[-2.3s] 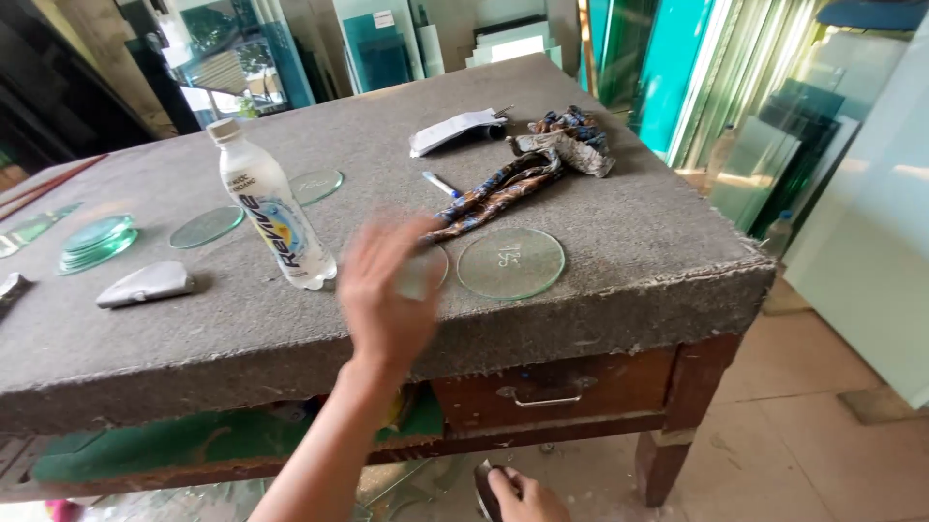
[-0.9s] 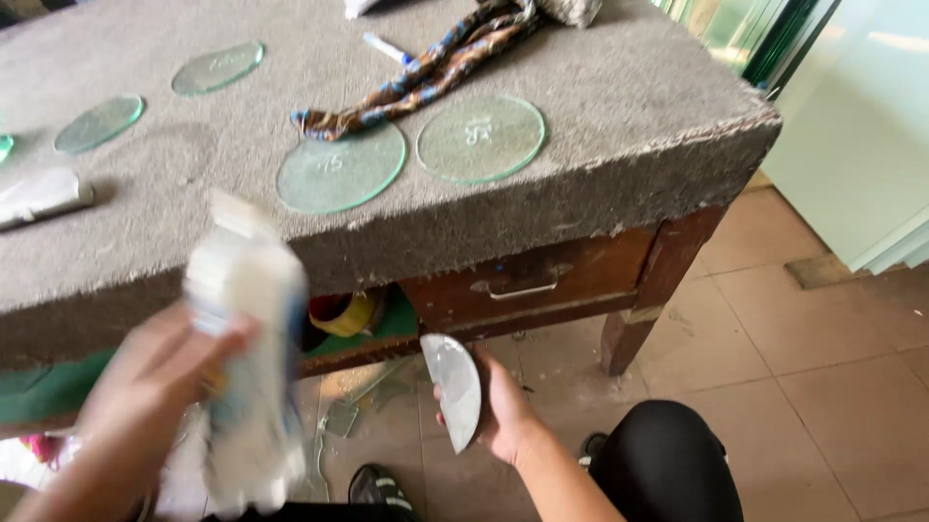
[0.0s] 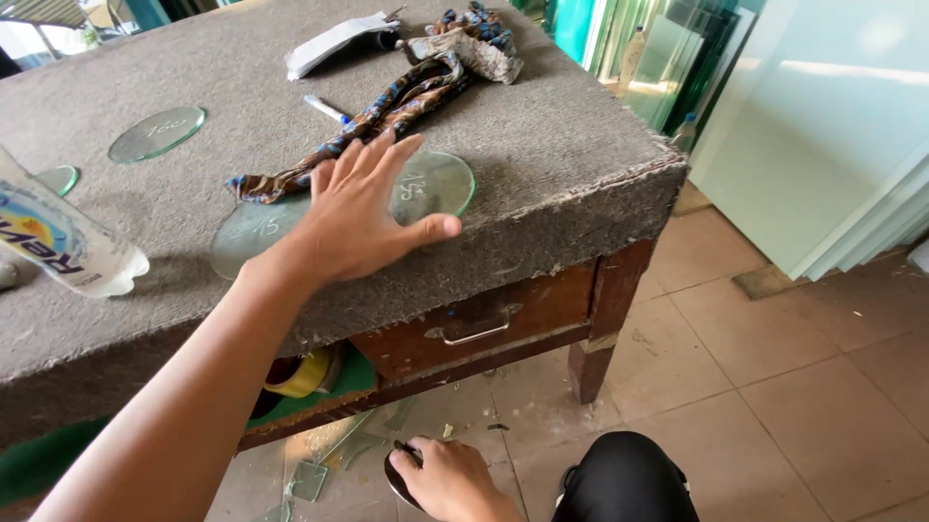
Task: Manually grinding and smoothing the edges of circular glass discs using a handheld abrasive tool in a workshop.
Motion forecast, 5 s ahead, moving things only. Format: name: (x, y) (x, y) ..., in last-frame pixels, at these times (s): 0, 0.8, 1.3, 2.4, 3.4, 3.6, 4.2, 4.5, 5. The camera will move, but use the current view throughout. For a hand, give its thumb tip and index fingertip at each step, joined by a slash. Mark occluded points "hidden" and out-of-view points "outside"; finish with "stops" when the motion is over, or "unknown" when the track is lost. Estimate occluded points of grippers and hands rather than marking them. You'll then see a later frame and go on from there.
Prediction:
clear glass disc with white numbers: (422, 190) (343, 360) (333, 457) (342, 472) (372, 472) (361, 484) (360, 489) (382, 469) (382, 473)
gray half-round abrasive stone: (404, 476) (429, 454) (457, 416) (362, 464) (393, 423) (365, 452) (368, 454) (400, 417) (407, 416)
left hand: (456, 225)/(422, 133) (301, 349)/(326, 346) (312, 453)/(327, 441) (340, 489)/(358, 454) (359, 489)/(378, 456) (362, 483)/(375, 452) (364, 481)/(377, 470) (379, 477)/(385, 455) (382, 479)/(389, 459)
right hand: (394, 450)/(414, 476) (423, 428)/(434, 454) (449, 379)/(464, 377) (367, 472)/(369, 427) (396, 417)/(392, 406) (380, 434)/(381, 444) (366, 463)/(375, 425) (405, 417)/(402, 441) (412, 412)/(413, 390)

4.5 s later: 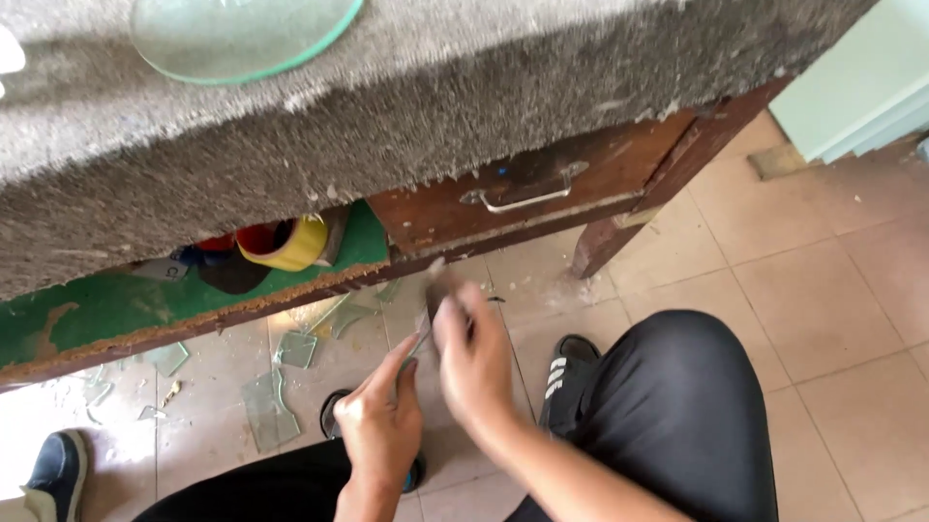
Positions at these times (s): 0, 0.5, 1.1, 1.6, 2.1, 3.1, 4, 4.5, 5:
clear glass disc with white numbers: (411, 355) (411, 358) (387, 381) (391, 375) (398, 367) (414, 350) (381, 339) (388, 333) (376, 337)
gray half-round abrasive stone: (441, 302) (446, 300) (419, 348) (420, 344) (427, 311) (446, 304) (470, 301) (470, 291) (470, 282)
left hand: (407, 362)/(413, 340) (411, 364)/(417, 344) (391, 375)/(399, 345) (391, 370)/(397, 353) (388, 382)/(407, 337) (399, 367)/(418, 333) (375, 340)/(372, 318) (384, 341)/(386, 319) (373, 341)/(370, 321)
right hand: (449, 303)/(443, 329) (456, 297)/(448, 269) (422, 358)/(421, 315) (427, 349)/(420, 314) (437, 330)/(441, 304) (450, 296)/(449, 272) (481, 268)/(475, 266) unknown

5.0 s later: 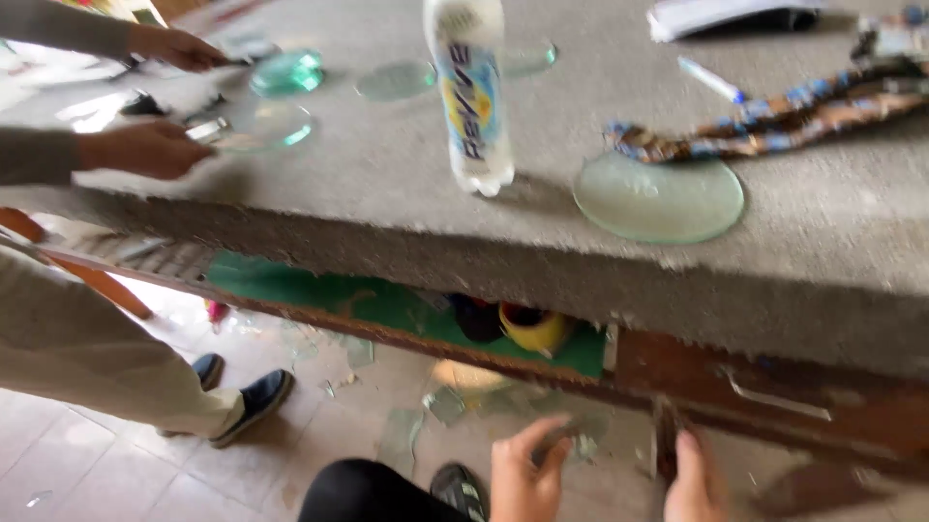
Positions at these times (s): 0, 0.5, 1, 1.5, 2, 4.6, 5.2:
clear glass disc with white numbers: (569, 438) (579, 448) (560, 482) (581, 456) (595, 489) (559, 428) (580, 446)
gray half-round abrasive stone: (666, 442) (634, 453) (599, 469) (617, 448) (724, 461) hidden (684, 452)
left hand: (566, 440)/(570, 422) (580, 454)/(591, 435) (565, 484)/(564, 492) (569, 465)/(586, 447) (590, 461)/(595, 440) (548, 410)/(537, 397) (571, 439)/(577, 417)
right hand: (687, 434)/(677, 426) (646, 448)/(642, 413) (601, 486)/(607, 436) (622, 470)/(625, 427) (761, 440)/(720, 451) unknown

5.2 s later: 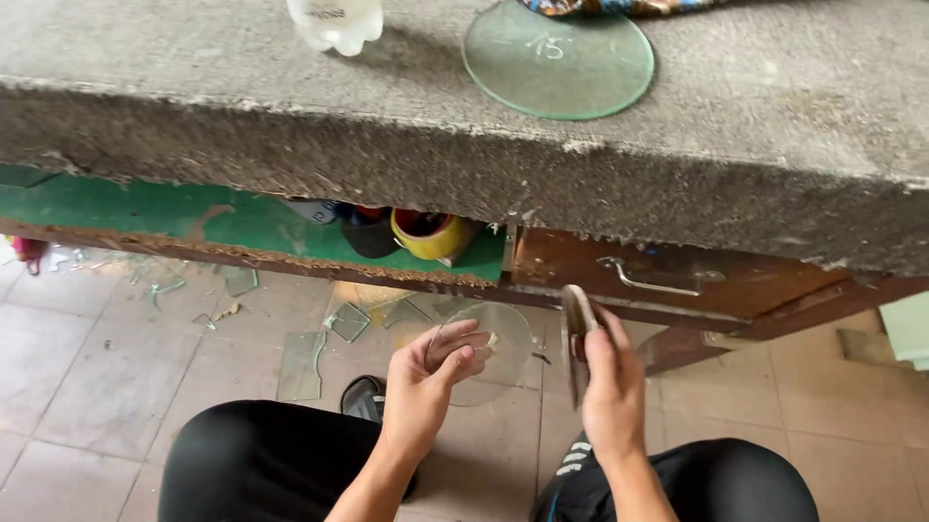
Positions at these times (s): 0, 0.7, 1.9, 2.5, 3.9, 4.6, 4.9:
clear glass disc with white numbers: (479, 352) (489, 376) (494, 362) (486, 366) (489, 376) (476, 377) (485, 373)
gray half-round abrasive stone: (576, 344) (588, 353) (540, 363) (518, 373) (524, 356) (519, 371) (542, 338)
left hand: (470, 348)/(475, 325) (482, 358)/(482, 335) (472, 379)/(504, 347) (466, 389)/(502, 357) (479, 380)/(501, 351) (476, 379)/(489, 354) (483, 380)/(491, 358)
right hand: (597, 334)/(577, 313) (622, 333)/(582, 321) (543, 377)/(549, 321) (528, 373)/(533, 332) (534, 355)/(529, 329) (532, 360)/(528, 331) (541, 347)/(530, 332)

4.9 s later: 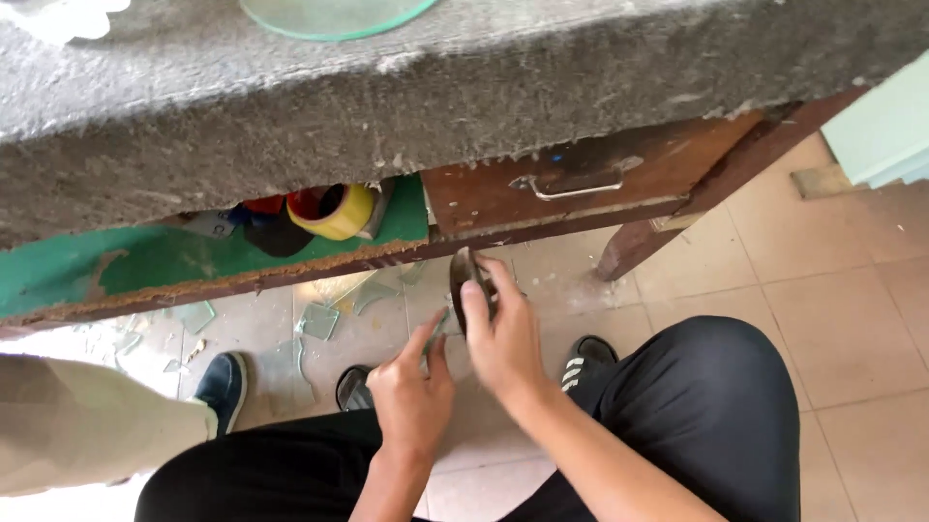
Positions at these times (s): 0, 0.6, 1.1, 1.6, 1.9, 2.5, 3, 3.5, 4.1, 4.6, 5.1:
clear glass disc with white numbers: (434, 335) (441, 341) (435, 341) (447, 322) (437, 345) (405, 340) (404, 336) (407, 333) (411, 338) (416, 343) (428, 325)
gray half-round abrasive stone: (466, 287) (468, 293) (462, 300) (508, 275) (551, 281) (539, 288) (539, 289) (530, 288) (454, 326) (440, 339) (457, 297)
left hand: (434, 342)/(437, 319) (434, 353)/(439, 328) (438, 347)/(442, 322) (446, 336)/(452, 318) (416, 331)/(428, 306) (388, 332)/(374, 283) (380, 329)/(366, 299) (401, 331)/(404, 303) (407, 342)/(419, 308) (407, 355)/(429, 322) (408, 343)/(428, 315)
right hand: (464, 296)/(456, 283) (464, 311)/(458, 308) (467, 305)/(464, 277) (512, 260)/(511, 243) (563, 246)/(540, 258) (551, 247)/(520, 256) (550, 250)/(519, 262) (541, 256)/(511, 249) (458, 334)/(454, 275) (446, 335)/(444, 290) (456, 311)/(440, 286)

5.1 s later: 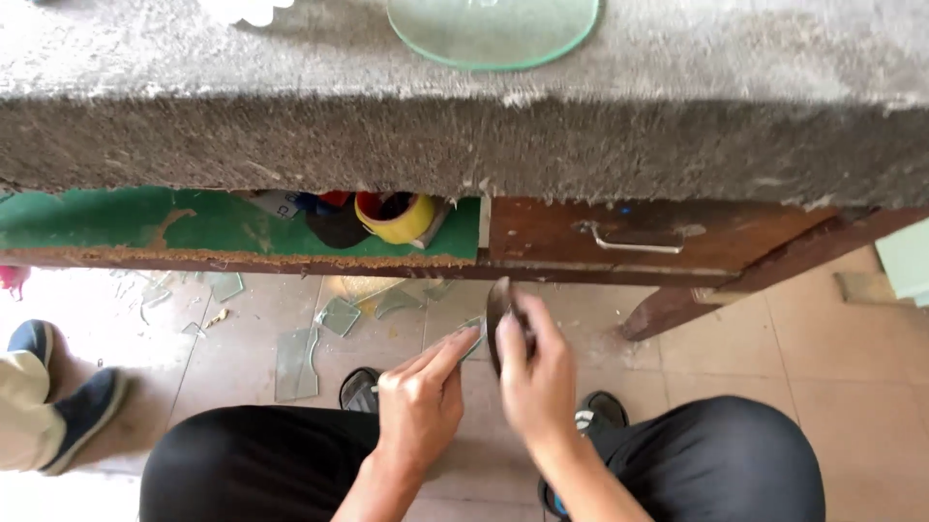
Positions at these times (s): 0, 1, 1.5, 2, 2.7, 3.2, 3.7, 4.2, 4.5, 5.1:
clear glass disc with white numbers: (464, 344) (453, 360) (446, 372) (466, 356) (460, 363) (461, 359) (480, 373) (475, 370) (480, 375) (486, 371)
gray half-round abrasive stone: (504, 322) (479, 344) (478, 362) (515, 323) (514, 318) (503, 331) (613, 329) (591, 337) (598, 333) (571, 348)
left hand: (442, 357)/(467, 334) (450, 360)/(468, 334) (457, 359)/(471, 345) (457, 355)/(472, 334) (457, 359)/(465, 339) (460, 369)/(471, 348) (461, 356)/(452, 304) (450, 355)/(447, 327) (465, 369)/(475, 353) (482, 367)/(489, 346)
right hand: (501, 335)/(488, 308) (499, 337)/(489, 310) (497, 346)/(491, 312) (512, 334)/(498, 308) (507, 325)/(490, 310) (500, 337)/(505, 301) (638, 290)/(600, 295) (617, 293)/(563, 294) (630, 288)/(570, 285) (607, 302)/(546, 301)

